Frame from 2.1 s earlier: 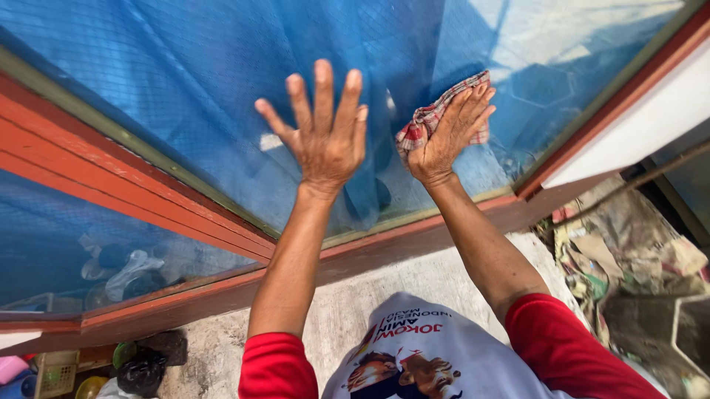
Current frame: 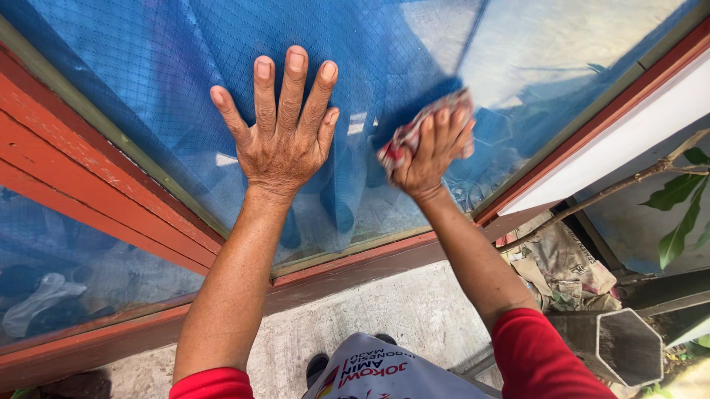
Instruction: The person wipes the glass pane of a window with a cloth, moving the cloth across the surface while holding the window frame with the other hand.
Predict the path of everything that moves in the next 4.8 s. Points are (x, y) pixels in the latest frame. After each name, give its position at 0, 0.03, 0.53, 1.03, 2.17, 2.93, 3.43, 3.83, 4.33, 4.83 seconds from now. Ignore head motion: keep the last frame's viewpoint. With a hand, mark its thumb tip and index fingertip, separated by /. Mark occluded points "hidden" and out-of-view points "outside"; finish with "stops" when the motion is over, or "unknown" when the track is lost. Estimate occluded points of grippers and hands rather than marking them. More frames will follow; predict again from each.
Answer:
red and white checkered cloth: (427, 135) (422, 145) (440, 66) (443, 39) (432, 34) (427, 65) (439, 33) (395, 156) (399, 120) (403, 76)
left hand: (328, 114)/(325, 77) (328, 115)/(325, 77) (328, 118)/(326, 83) (328, 115)/(327, 83) (330, 118)/(327, 88) (327, 119)/(325, 88) (329, 121)/(326, 85) (308, 127)/(291, 87) (286, 135)/(264, 94) (284, 137)/(264, 97)
right hand: (402, 150)/(430, 119) (400, 158)/(425, 129) (428, 69)/(465, 23) (424, 57)/(459, 6) (424, 26)/outside (392, 84)/(417, 26) (410, 35)/outside (369, 169)/(380, 140) unknown

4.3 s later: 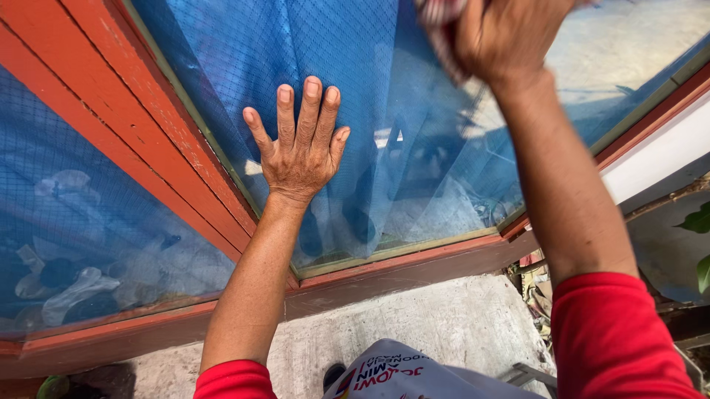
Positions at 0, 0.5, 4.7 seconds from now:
red and white checkered cloth: (442, 121) (451, 80) (464, 77)
left hand: (343, 129)/(331, 91) (341, 131)/(330, 93) (342, 137)/(332, 107)

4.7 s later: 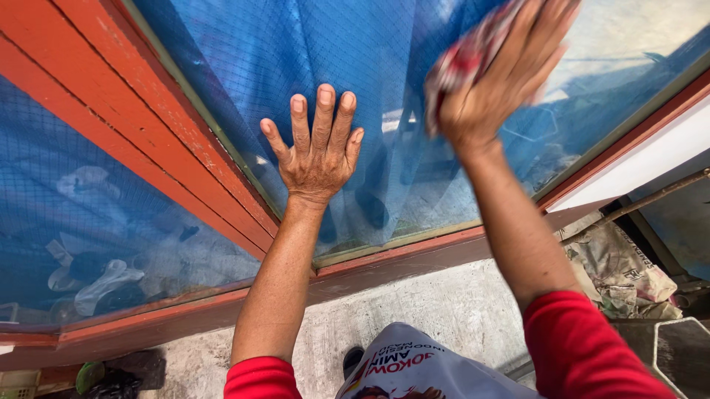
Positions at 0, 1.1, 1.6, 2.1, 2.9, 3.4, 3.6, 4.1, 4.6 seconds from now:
red and white checkered cloth: (488, 61) hidden (422, 80) outside (368, 1) outside (305, 39) outside outside
left hand: (357, 132)/(347, 101) (356, 135)/(347, 105) (263, 106)/(240, 67) (222, 102)/(156, 55) (209, 115)/(154, 75) (207, 119)/(151, 79) (199, 120)/(137, 80) (196, 116)/(141, 73) (179, 119)/(134, 78)

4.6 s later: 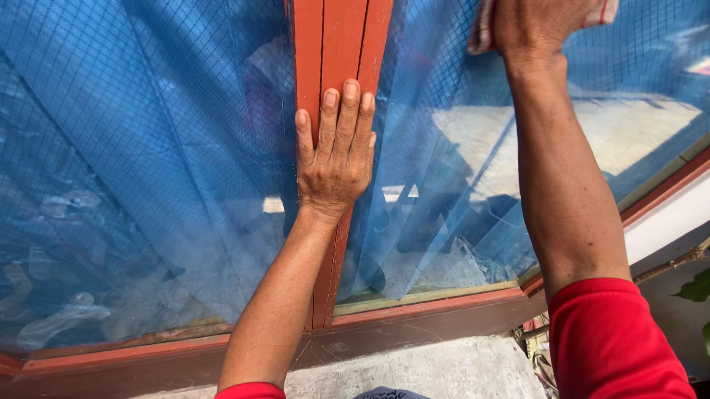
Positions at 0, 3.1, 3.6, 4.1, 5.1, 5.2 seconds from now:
red and white checkered cloth: (538, 13) hidden (383, 233) (401, 180) (390, 215) (393, 200)

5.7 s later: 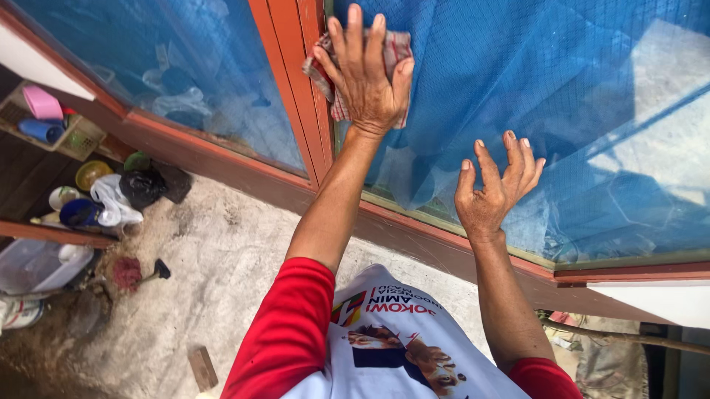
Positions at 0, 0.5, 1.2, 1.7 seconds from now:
red and white checkered cloth: (361, 75) (366, 82) (361, 66) outside
left hand: (405, 57)/(370, 25) (404, 66)/(379, 41) (403, 85)/(396, 55) (430, 27)/outside
right hand: (466, 162)/(472, 148) (463, 167)/(467, 155) (454, 130)/(499, 96) (455, 133)/(497, 99)

